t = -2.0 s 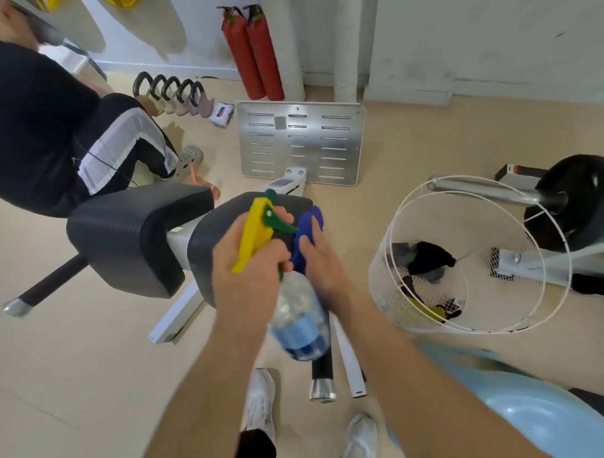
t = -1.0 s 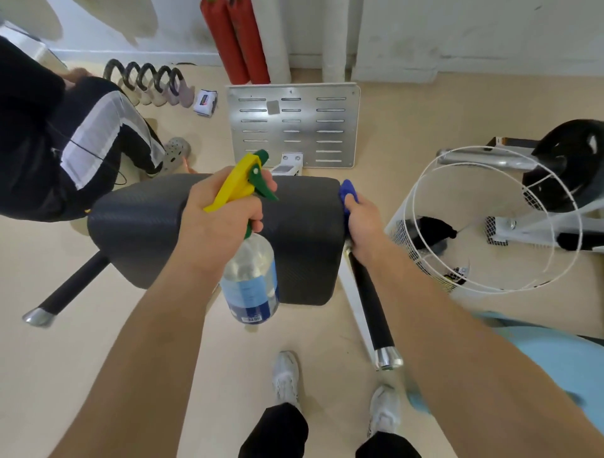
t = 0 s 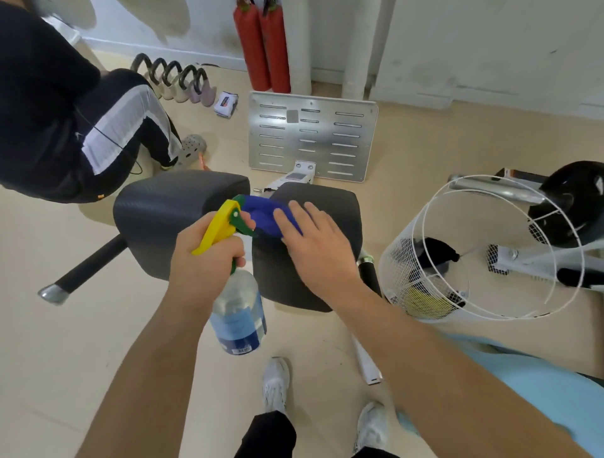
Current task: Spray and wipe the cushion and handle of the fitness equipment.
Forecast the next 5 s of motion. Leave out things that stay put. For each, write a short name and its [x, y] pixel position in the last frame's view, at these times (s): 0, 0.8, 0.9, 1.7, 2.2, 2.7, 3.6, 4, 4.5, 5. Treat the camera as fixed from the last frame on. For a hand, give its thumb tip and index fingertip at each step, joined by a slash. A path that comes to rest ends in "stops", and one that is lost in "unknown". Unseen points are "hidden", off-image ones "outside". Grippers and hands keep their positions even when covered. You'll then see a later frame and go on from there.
clear spray bottle with yellow nozzle: [236, 285] [274, 345] [280, 347] [339, 366] [347, 381] [318, 338] [316, 357] [325, 356] [316, 358] [321, 349]
blue cleaning cloth: [269, 215] [360, 258] [350, 257] [422, 315] [420, 320] [354, 292] [417, 274] [436, 287] [366, 282] [383, 279]
left hand: [233, 248]/[240, 239] [275, 310]/[290, 290] [283, 316]/[301, 296] [341, 337]/[350, 319] [345, 344]/[351, 339] [313, 307]/[320, 293] [334, 331]/[350, 318] [349, 325]/[350, 328] [330, 330]/[339, 321] [336, 325]/[346, 318]
right hand: [292, 245]/[284, 211] [377, 256]/[389, 217] [362, 252]/[366, 234] [434, 308]/[429, 310] [435, 314]/[432, 317] [351, 285]/[357, 269] [428, 281]/[427, 252] [451, 288]/[437, 263] [365, 293]/[358, 285] [395, 282]/[390, 259]

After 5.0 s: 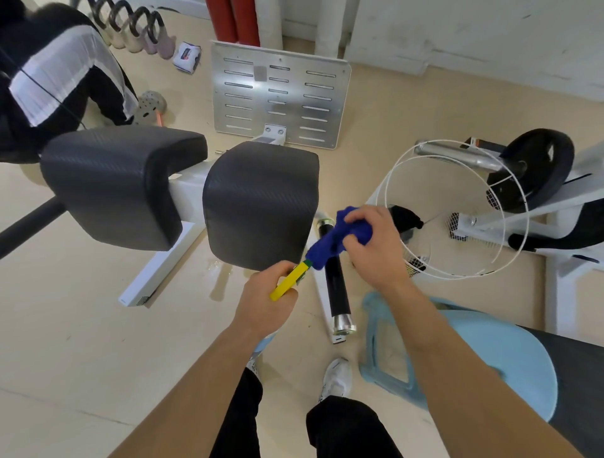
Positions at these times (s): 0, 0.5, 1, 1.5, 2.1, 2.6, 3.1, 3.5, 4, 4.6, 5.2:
clear spray bottle with yellow nozzle: [276, 307] [275, 305] [273, 307] [273, 308] [275, 316] [282, 316] [279, 321] [273, 325] [273, 319] [271, 322] [258, 346]
blue cleaning cloth: [338, 238] [332, 277] [323, 256] [322, 248] [339, 281] [330, 282] [333, 242] [328, 265] [318, 282] [317, 263] [351, 345]
left hand: [292, 284]/[301, 277] [293, 278]/[302, 272] [290, 281]/[298, 274] [288, 282]/[296, 275] [292, 291]/[301, 283] [301, 290]/[310, 280] [295, 294]/[306, 285] [289, 298]/[301, 288] [288, 297]/[300, 285] [286, 299]/[296, 289] [297, 286]/[315, 275]
right hand: [350, 240]/[345, 218] [349, 294]/[331, 277] [331, 245]/[322, 236] [318, 232]/[335, 238] [349, 284]/[357, 300] [325, 270]/[322, 275] [340, 225]/[333, 241] [333, 257]/[333, 271] [317, 304]/[320, 280] [324, 266]/[309, 240] [366, 295]/[353, 274]

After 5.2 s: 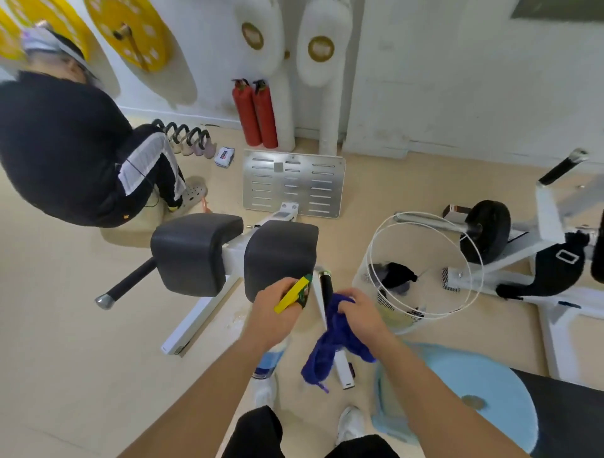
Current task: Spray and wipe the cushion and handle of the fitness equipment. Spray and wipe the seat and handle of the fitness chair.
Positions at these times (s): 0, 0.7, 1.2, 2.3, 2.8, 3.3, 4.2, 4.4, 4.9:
clear spray bottle with yellow nozzle: [280, 329] [392, 314] outside outside outside outside outside outside outside
blue cleaning cloth: [334, 340] [541, 303] outside outside outside outside outside outside outside
left hand: [300, 299]/[308, 291] [432, 277]/[464, 265] outside outside outside outside outside outside outside
right hand: [341, 308]/[335, 298] [580, 307]/[574, 264] outside outside outside outside outside outside outside

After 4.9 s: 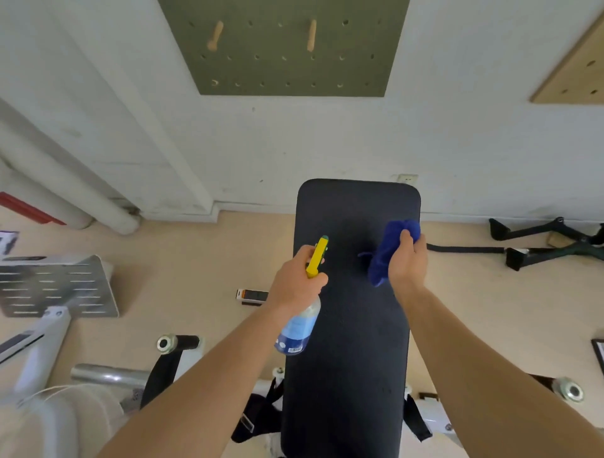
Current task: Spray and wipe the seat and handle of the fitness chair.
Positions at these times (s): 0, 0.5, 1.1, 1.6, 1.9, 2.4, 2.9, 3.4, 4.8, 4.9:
clear spray bottle with yellow nozzle: [304, 299] [324, 283] [312, 280] [296, 272] [295, 275] [300, 283] [283, 271] [301, 283] [352, 293] [351, 290]
blue cleaning cloth: [391, 249] [407, 260] [391, 229] [361, 225] [351, 230] [345, 282] [314, 238] [349, 239] [395, 229] [398, 263]
left hand: [321, 276]/[323, 264] [342, 259]/[340, 253] [329, 255]/[325, 253] [307, 254]/[310, 242] [304, 256]/[309, 244] [306, 266]/[311, 252] [288, 253]/[292, 242] [310, 265]/[317, 251] [365, 272]/[370, 263] [366, 271]/[370, 263]
right hand: [409, 236]/[402, 232] [432, 245]/[425, 237] [409, 212]/[401, 208] [326, 244]/[323, 222] [338, 246]/[334, 221] [349, 287]/[339, 264] [309, 239]/[305, 221] [365, 240]/[351, 218] [386, 250]/[385, 232] [385, 289]/[380, 269]

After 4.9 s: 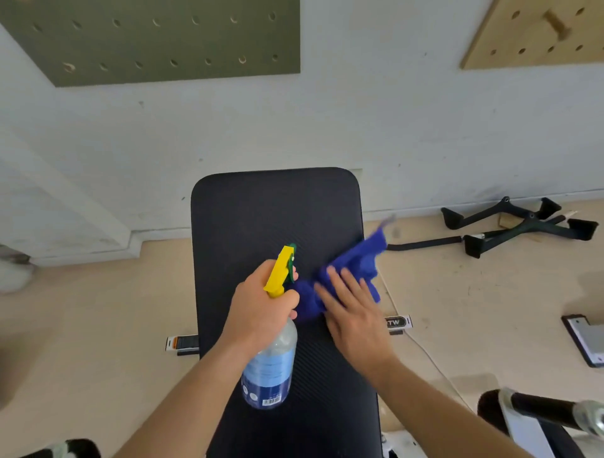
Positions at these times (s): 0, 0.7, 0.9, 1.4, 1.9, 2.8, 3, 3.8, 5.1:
clear spray bottle with yellow nozzle: [271, 332] [264, 397] [277, 434] outside [247, 447] outside outside outside outside
blue cleaning cloth: [344, 274] [338, 342] [361, 372] [367, 335] [333, 422] [335, 432] [363, 408] [300, 396] [280, 374]
left hand: [291, 297]/[298, 282] [285, 356]/[292, 343] [301, 388]/[306, 376] [320, 435]/[312, 435] [264, 411]/[273, 384] [245, 434]/[255, 411] [238, 451]/[245, 435] [191, 442]/[203, 409] outside/[192, 437]
right hand: [332, 313]/[321, 287] [358, 359]/[337, 328] [384, 394]/[369, 354] [390, 343]/[382, 310] [335, 448]/[324, 408] outside/[332, 419] [386, 410]/[372, 380] outside/[246, 424] [256, 408]/[233, 377]

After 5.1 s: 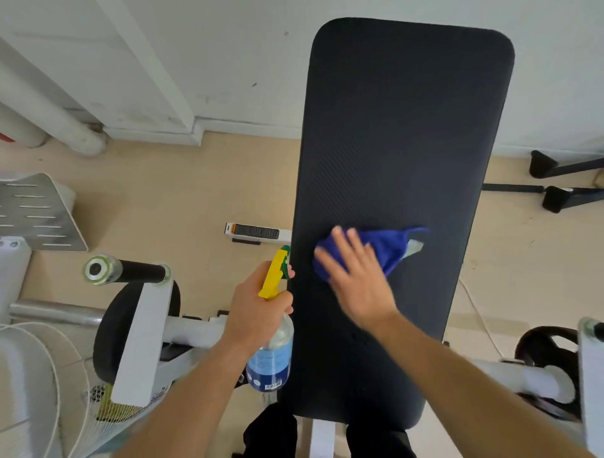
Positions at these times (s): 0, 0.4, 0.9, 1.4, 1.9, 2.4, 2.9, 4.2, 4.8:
clear spray bottle with yellow nozzle: [272, 324] [247, 323] [239, 220] [244, 143] [242, 224] [224, 225] [222, 226] [271, 409] [310, 421]
blue cleaning cloth: [366, 252] [314, 223] [369, 85] [372, 84] [369, 78] [318, 123] [307, 90] [334, 296] [407, 208]
left hand: [285, 299]/[294, 277] [257, 296]/[266, 277] [254, 195]/[265, 180] [262, 111]/[270, 104] [259, 196]/[259, 193] [235, 200]/[243, 190] [233, 203]/[237, 183] [283, 373]/[283, 358] [321, 379]/[320, 375]
right hand: [336, 278]/[323, 245] [313, 243]/[278, 225] [343, 72]/[354, 43] [341, 80]/[357, 50] [340, 67]/[348, 36] [286, 175]/[294, 166] [287, 112]/[302, 106] [353, 337]/[318, 319] [396, 224]/[394, 191]

